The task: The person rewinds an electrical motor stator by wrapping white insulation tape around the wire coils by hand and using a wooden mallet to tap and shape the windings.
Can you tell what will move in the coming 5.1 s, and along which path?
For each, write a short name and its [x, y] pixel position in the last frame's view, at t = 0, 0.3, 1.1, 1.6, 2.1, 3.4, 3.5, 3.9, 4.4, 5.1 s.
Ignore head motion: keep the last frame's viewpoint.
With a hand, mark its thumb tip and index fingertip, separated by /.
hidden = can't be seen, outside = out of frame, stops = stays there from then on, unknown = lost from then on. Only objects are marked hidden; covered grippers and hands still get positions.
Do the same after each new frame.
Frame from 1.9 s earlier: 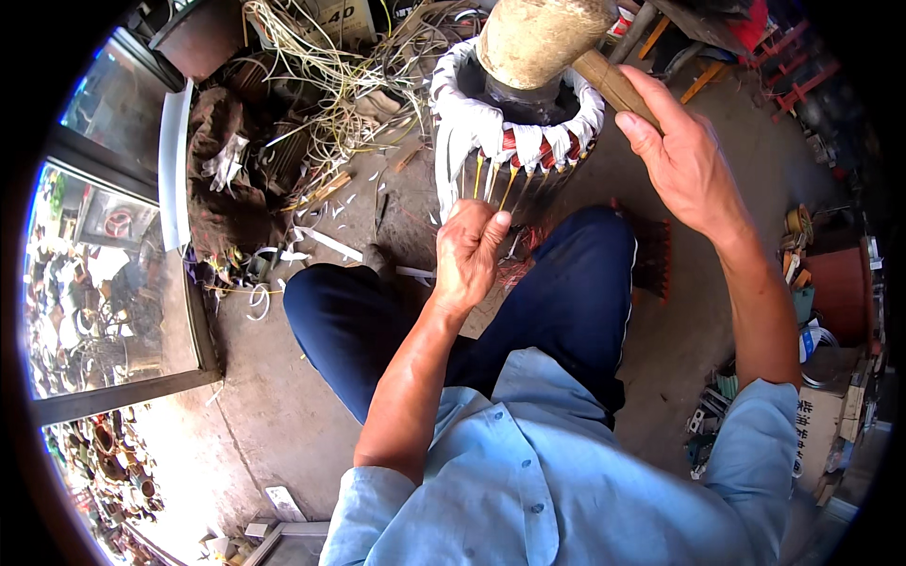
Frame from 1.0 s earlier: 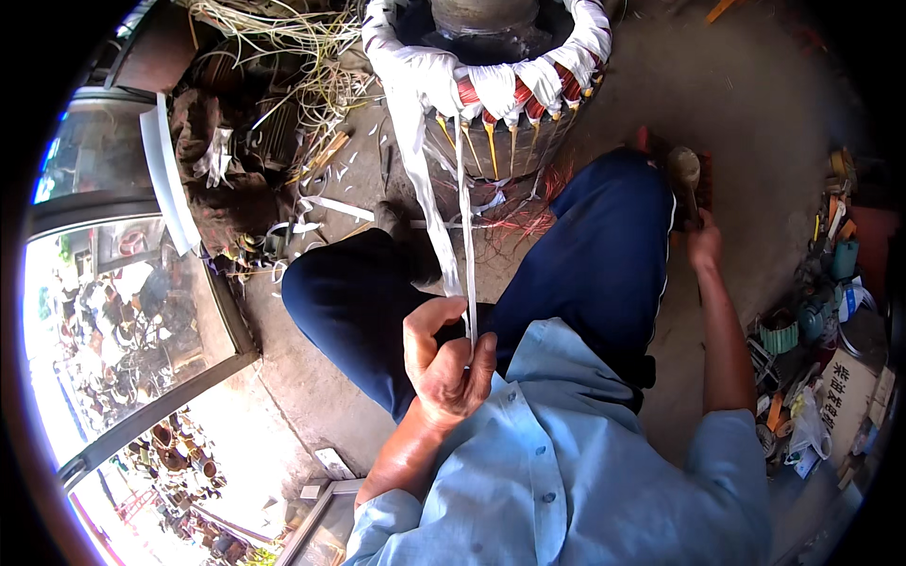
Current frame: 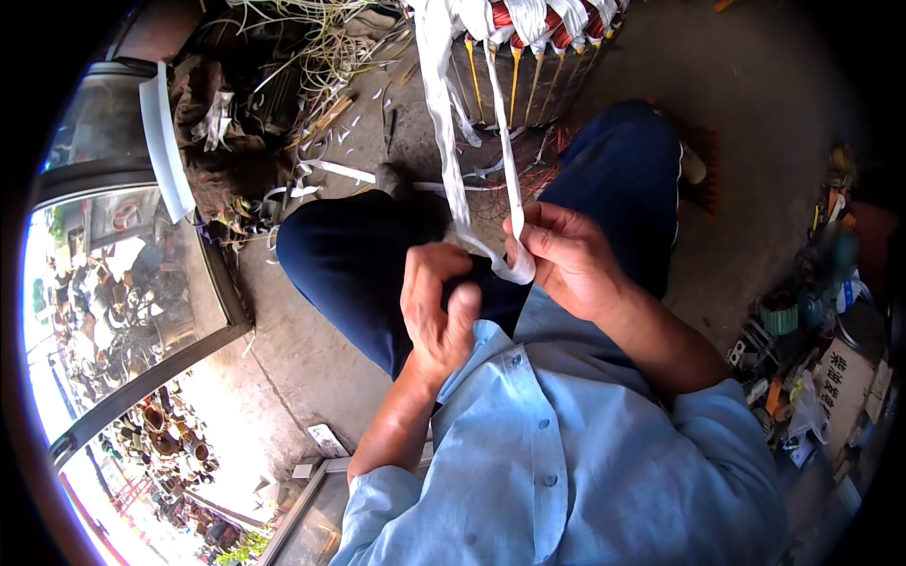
white insulation tape strip: [515, 263] [521, 248] [511, 229] [513, 170] [504, 150] [494, 115] [485, 123] [554, 157] [505, 50] [511, 52]
left hand: [476, 287]/[466, 264] [507, 199]/[526, 221] [512, 265]/[512, 261] [474, 165]/[471, 143] [482, 99]/[495, 69] [425, 44]/[420, 59] [402, 28]/[409, 43] [621, 346]/[627, 315] [476, 40]/[468, 46] [469, 43]/[458, 48]
right hand: [519, 224]/[503, 232] [530, 238]/[512, 256] [497, 152]/[484, 160] [512, 96]/[507, 110] [500, 119]/[496, 135] [532, 12]/[518, 6] [529, 13]/[517, 6] [527, 14]/[516, 6] [541, 13]/[523, 4] [531, 16]/[529, 11]

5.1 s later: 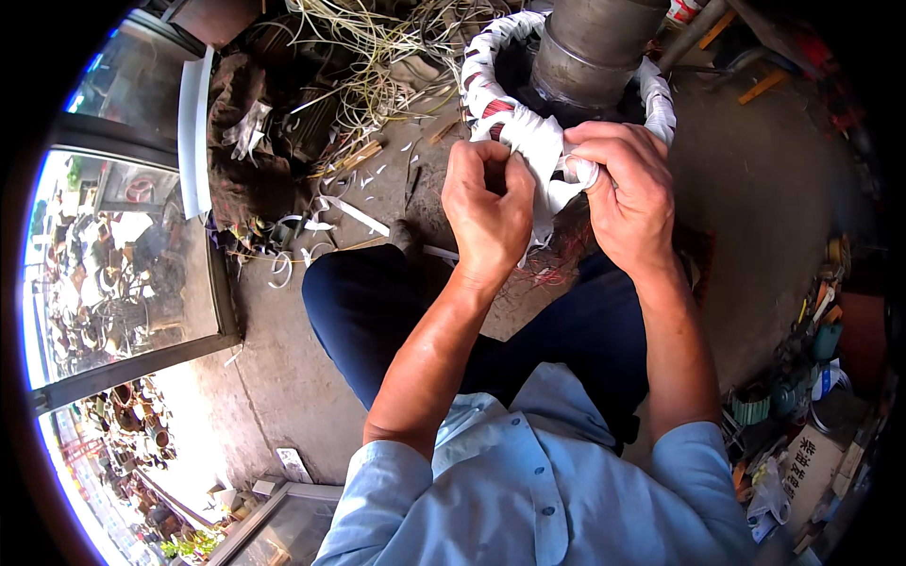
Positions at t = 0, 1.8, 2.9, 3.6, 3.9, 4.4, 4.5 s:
white insulation tape strip: [552, 184] [513, 103] [506, 108] [522, 182] [473, 283] [424, 251] [441, 237]
left hand: [515, 158]/[505, 163] [531, 167]/[517, 160] [521, 162]/[514, 167] [522, 236]/[486, 251] [454, 381]/[446, 375] [357, 284]/[303, 269] [410, 260]/[361, 230]
right hand: [579, 154]/[580, 152] [562, 139]/[575, 138] [551, 130]/[565, 131] [554, 126]/[567, 126] [558, 120]/[573, 121] stops

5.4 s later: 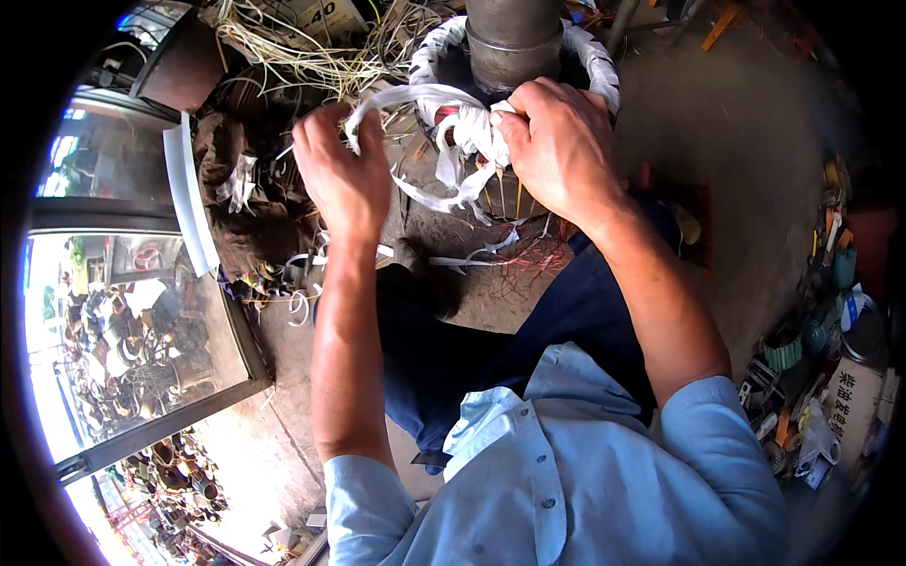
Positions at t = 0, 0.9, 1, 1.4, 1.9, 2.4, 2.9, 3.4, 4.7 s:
wooden mallet: [687, 229] [687, 229] [687, 229] [687, 229] [687, 229] [690, 208] [458, 120] [498, 102] hidden
white insulation tape strip: [371, 108] [429, 236] [435, 226] [458, 225] [465, 209] [464, 216] [450, 234] [453, 235] [496, 311]
left hand: [374, 114]/[343, 111] [484, 236]/[500, 262] [472, 227]/[492, 263] [487, 246]/[499, 279] [531, 239]/[512, 256] [536, 247]/[518, 260] [524, 238]/[508, 258] [534, 240]/[515, 259] [508, 351]/[498, 373]
right hand: [499, 117]/[514, 112] [511, 104]/[521, 95] [511, 113]/[520, 103] [490, 151]/[532, 130] [663, 261]/[673, 261] [679, 248]/[679, 250] [604, 176]/[592, 114] [616, 172]/[610, 119] [663, 201]/[666, 185]

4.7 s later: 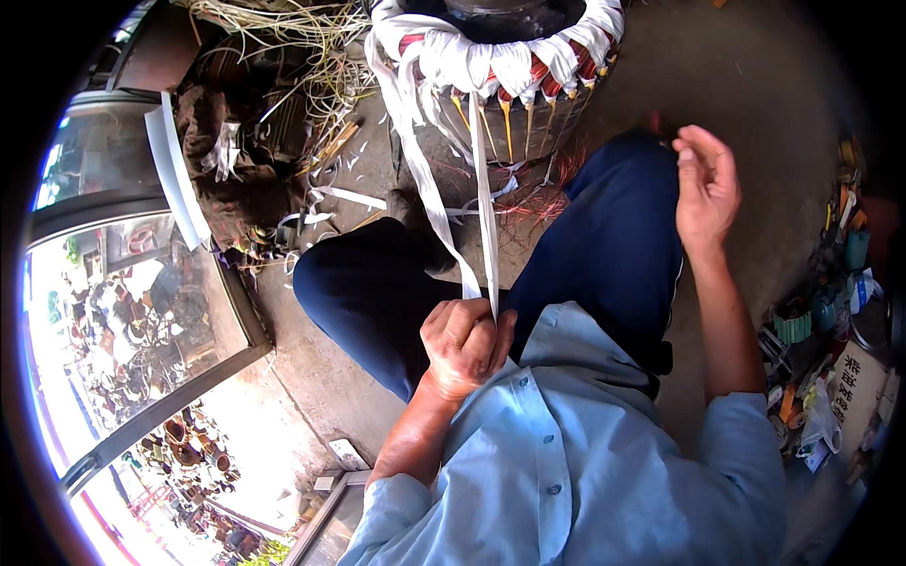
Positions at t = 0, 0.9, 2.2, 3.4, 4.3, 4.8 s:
white insulation tape strip: [488, 262] [495, 250] [464, 197] [493, 205] [496, 182] [493, 188]
left hand: [503, 307]/[491, 332] [504, 315]/[491, 324] [484, 227]/[472, 217] [509, 252]/[521, 253] [477, 85]/[465, 95] [437, 79]/[435, 90]
right hand: [680, 148]/[683, 131] [488, 112]/[479, 119] [479, 170]/[467, 158] [472, 104]/[470, 117] [506, 157]/[503, 152] [503, 162]/[497, 155]

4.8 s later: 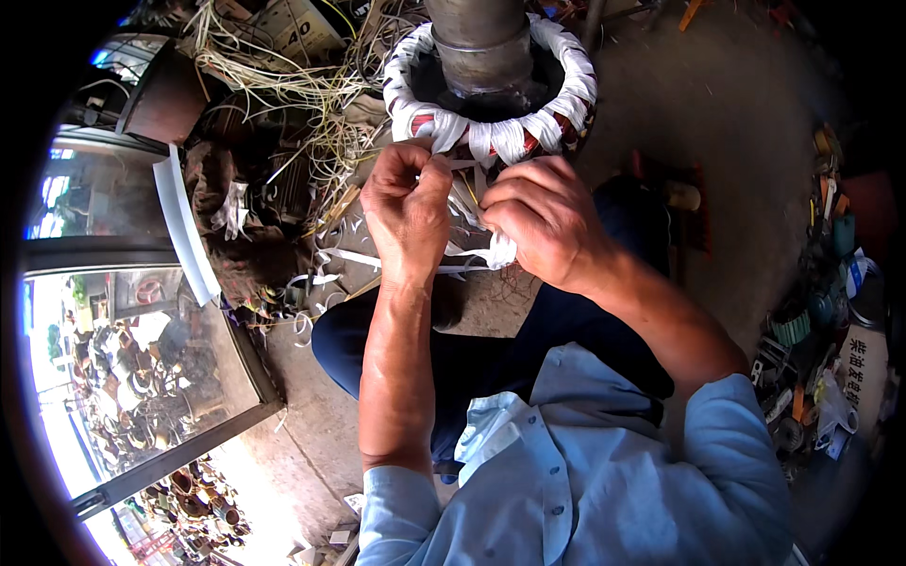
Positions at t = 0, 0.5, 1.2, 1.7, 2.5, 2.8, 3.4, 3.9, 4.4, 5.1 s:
white insulation tape strip: [495, 249] [482, 237] [451, 273] [484, 214] [355, 268] [308, 265] [479, 128] [458, 149] [410, 223] [396, 212]
left hand: [441, 156]/[439, 166] [417, 163]/[399, 153] [425, 209]/[422, 187] [466, 203]/[473, 177] [298, 366]/[321, 365] [235, 363]/[245, 361] [459, 157]/[441, 139] [435, 90]/[443, 101] [372, 141]/[349, 137] [402, 231]/[434, 241]
right hand: [501, 226]/[497, 221] [493, 223]/[490, 221] [496, 224]/[494, 224] [503, 220]/[500, 221] [505, 154]/[496, 143] [474, 120]/[477, 92] [466, 93]/[478, 76] [475, 104]/[481, 87] [475, 104]/[481, 86] [478, 102]/[489, 91]

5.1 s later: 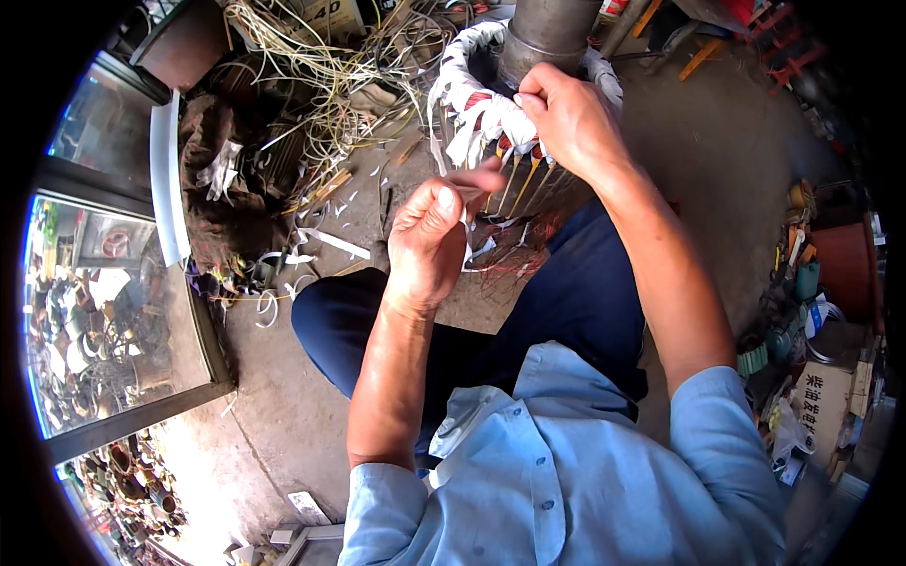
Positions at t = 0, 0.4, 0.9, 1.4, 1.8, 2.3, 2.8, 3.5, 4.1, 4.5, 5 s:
wooden mallet: [664, 228] [664, 228] [664, 228] [664, 228] [691, 163] [509, 60] [586, 70] [656, 226] [650, 212] hidden hidden
white insulation tape strip: [444, 170] [473, 194] [471, 197] [488, 200] [461, 216] [454, 231] [476, 208] [480, 251] [501, 250] [485, 231] [475, 21]
left hand: [449, 187]/[471, 205] [477, 208]/[491, 241] [513, 228]/[497, 246] [526, 230]/[510, 245] [525, 235]/[506, 248] [525, 230]/[504, 247] [511, 238]/[501, 254] [466, 278]/[476, 306] [494, 269]/[510, 292] [464, 258]/[483, 282] outside/[444, 6]
right hand: [519, 100]/[528, 94] [500, 136]/[532, 121] [661, 180]/[674, 172] [646, 265]/[653, 266] [687, 223]/[682, 204] [599, 127]/[587, 77] [641, 161]/[643, 121] [655, 264]/[664, 249] [518, 203]/[511, 187] [520, 170]/[516, 161] [520, 129]/[530, 123]

